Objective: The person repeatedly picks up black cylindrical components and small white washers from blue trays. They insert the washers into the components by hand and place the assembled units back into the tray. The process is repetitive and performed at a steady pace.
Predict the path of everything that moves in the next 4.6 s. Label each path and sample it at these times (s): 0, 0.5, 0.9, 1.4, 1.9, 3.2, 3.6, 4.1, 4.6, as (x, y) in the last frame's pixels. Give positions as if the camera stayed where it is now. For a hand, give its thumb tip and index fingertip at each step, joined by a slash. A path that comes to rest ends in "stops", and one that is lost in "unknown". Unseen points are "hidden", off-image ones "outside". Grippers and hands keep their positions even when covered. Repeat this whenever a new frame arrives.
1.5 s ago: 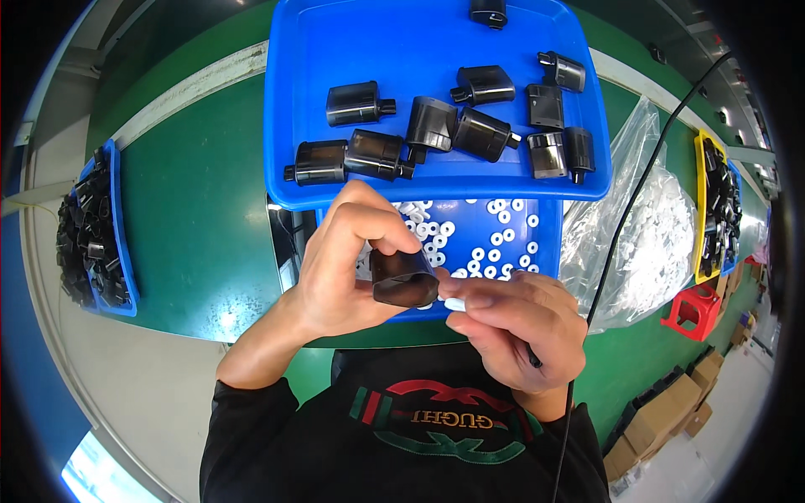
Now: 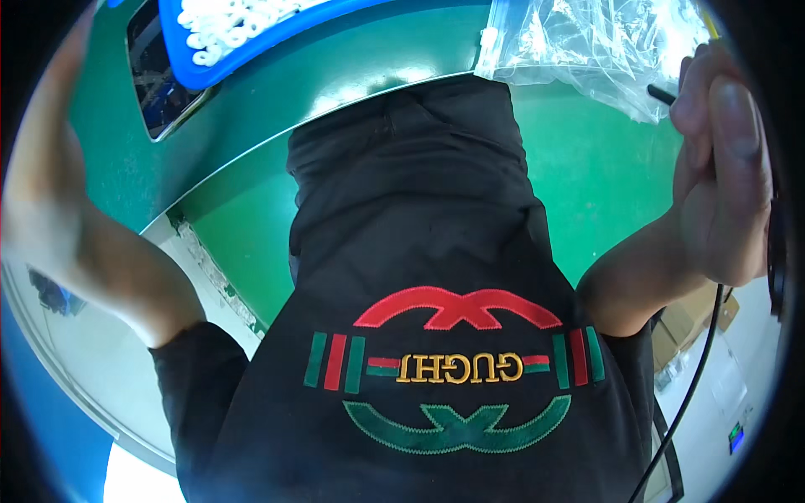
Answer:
small white washer: hidden hidden hidden (378, 192) (406, 237) outside hidden hidden hidden
thin black rod tool: (664, 96) (631, 145) (702, 181) (551, 242) (463, 252) (603, 56) hidden hidden hidden
right hand: (731, 111)/(695, 53) (673, 104)/(660, 54) (646, 111)/(649, 85) (461, 217)/(447, 189) (417, 245)/(377, 232) (518, 22)/outside unknown

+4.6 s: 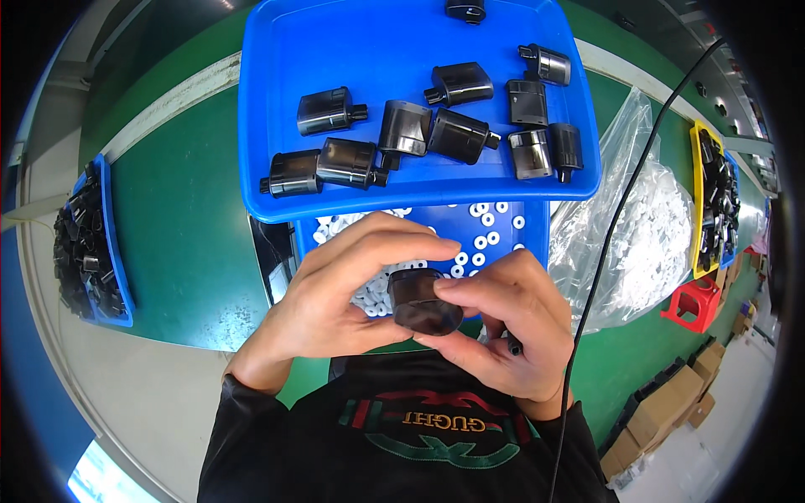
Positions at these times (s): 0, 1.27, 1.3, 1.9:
thin black rod tool: (513, 343) hidden hidden (423, 300)
left hand: (434, 317)/(442, 247) (440, 310)/(421, 273) (440, 306)/(422, 269) (450, 318)/(430, 269)
right hand: (426, 334)/(438, 281) (445, 377)/(457, 395) (444, 374)/(455, 391) (461, 383)/(506, 401)

